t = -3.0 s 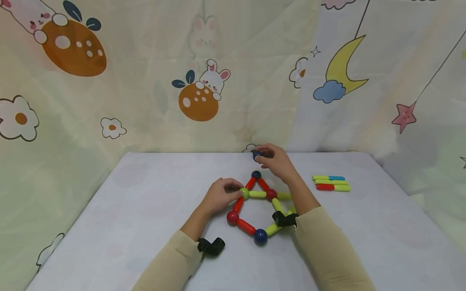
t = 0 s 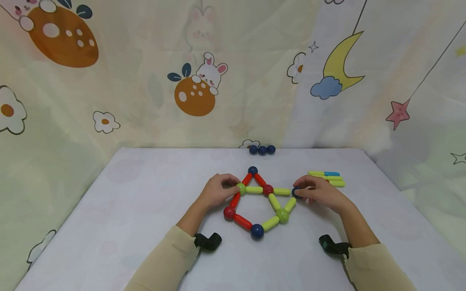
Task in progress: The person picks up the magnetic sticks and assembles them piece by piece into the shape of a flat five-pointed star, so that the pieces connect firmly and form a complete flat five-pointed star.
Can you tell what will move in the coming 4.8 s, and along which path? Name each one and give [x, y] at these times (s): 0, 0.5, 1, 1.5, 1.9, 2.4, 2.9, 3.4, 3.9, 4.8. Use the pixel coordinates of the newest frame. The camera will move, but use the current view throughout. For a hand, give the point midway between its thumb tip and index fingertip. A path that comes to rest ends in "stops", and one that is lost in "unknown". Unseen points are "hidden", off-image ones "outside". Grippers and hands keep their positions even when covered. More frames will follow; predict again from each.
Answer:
dark blue magnetic ball: [296, 192] [296, 193] [297, 194] [297, 196] [297, 194] [294, 190] [288, 183] [282, 178] [279, 173] [263, 172]
left hand: [242, 187] [242, 187] [242, 187] [242, 186] [242, 187] [242, 187] [238, 181] [233, 175] [235, 177] [239, 185]
right hand: [296, 190] [296, 191] [295, 198] [295, 200] [297, 196] [297, 191] [294, 187] [287, 191] [284, 194] [279, 191]

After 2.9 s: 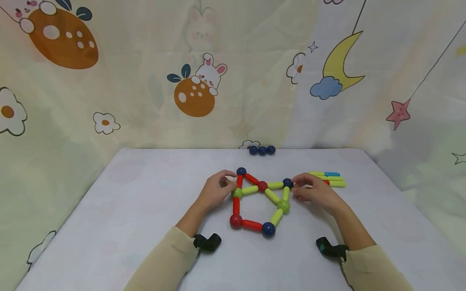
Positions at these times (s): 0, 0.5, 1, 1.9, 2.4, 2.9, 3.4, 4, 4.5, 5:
dark blue magnetic ball: [288, 184] [282, 178] [278, 174] [263, 172] [255, 172] stops
red magnetic stick: [325, 184] [325, 184] [325, 184] [325, 184] [325, 184] [325, 184] [325, 184] [319, 184] [320, 185] [307, 179]
left hand: [238, 182] [233, 176] [235, 177] [238, 185] [247, 189] stops
right hand: [294, 188] [287, 192] [284, 195] [279, 192] [274, 193] [285, 186] [315, 181] [323, 187] [321, 189] [308, 183]

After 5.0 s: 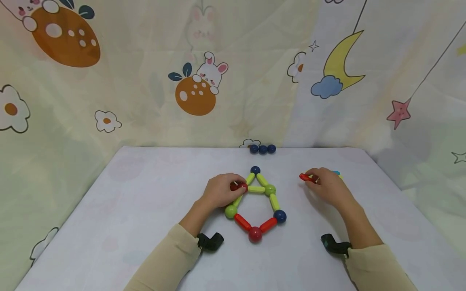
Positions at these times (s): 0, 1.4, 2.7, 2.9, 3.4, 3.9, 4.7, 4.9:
red magnetic stick: [307, 178] [284, 190] stops
right hand: [308, 181] [284, 193] [284, 193] [284, 193] [303, 182] [325, 176] [339, 184] [339, 185]

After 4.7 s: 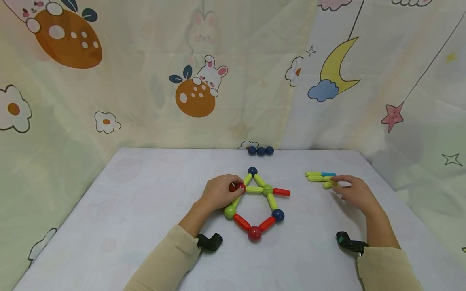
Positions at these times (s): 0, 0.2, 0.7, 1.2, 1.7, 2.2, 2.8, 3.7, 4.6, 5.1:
lime green magnetic stick: [330, 184] [329, 185] [325, 187] [325, 186] [322, 185] [314, 185] [303, 188] [292, 207] [288, 207] [288, 207]
right hand: [336, 185] [336, 186] [331, 191] [331, 185] [328, 183] [319, 183] [308, 188] [295, 205] [294, 191] [294, 191]

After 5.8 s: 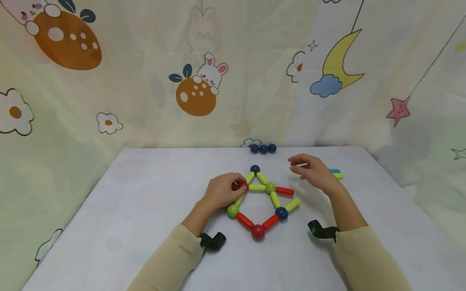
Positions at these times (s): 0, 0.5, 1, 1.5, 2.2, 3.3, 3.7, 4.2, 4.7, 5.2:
dark blue magnetic ball: [272, 148] [272, 148] [272, 148] [272, 148] [272, 148] [274, 154] [278, 150] [287, 153] [293, 163] [302, 180]
right hand: [291, 165] [279, 149] [279, 142] [278, 147] [273, 146] [277, 153] [280, 148] [289, 151] [294, 160] [303, 181]

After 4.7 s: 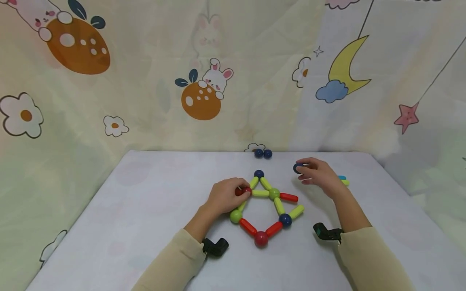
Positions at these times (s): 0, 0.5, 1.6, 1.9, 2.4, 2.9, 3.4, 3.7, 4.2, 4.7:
dark blue magnetic ball: [258, 175] [258, 175] [258, 175] [258, 175] [258, 173] [254, 172] [246, 170] [245, 170] [240, 172] [231, 176]
red magnetic stick: [289, 197] [289, 197] [289, 197] [289, 197] [289, 197] [285, 192] [280, 185] [279, 185] [276, 181] [268, 179]
lime green magnetic stick: [296, 212] [296, 212] [296, 212] [296, 212] [294, 209] [293, 204] [288, 195] [288, 193] [286, 188] [280, 185]
dark blue magnetic ball: [298, 168] [307, 186] [304, 202] [304, 201] [303, 200] [300, 195] [292, 186] [292, 185] [288, 180] [278, 174]
left hand: [251, 192] [252, 192] [252, 192] [251, 192] [251, 192] [249, 191] [245, 189] [246, 190] [245, 193] [242, 198]
right hand: [299, 166] [307, 186] [305, 201] [303, 201] [303, 200] [303, 193] [295, 200] [287, 206] [287, 202] [285, 194]

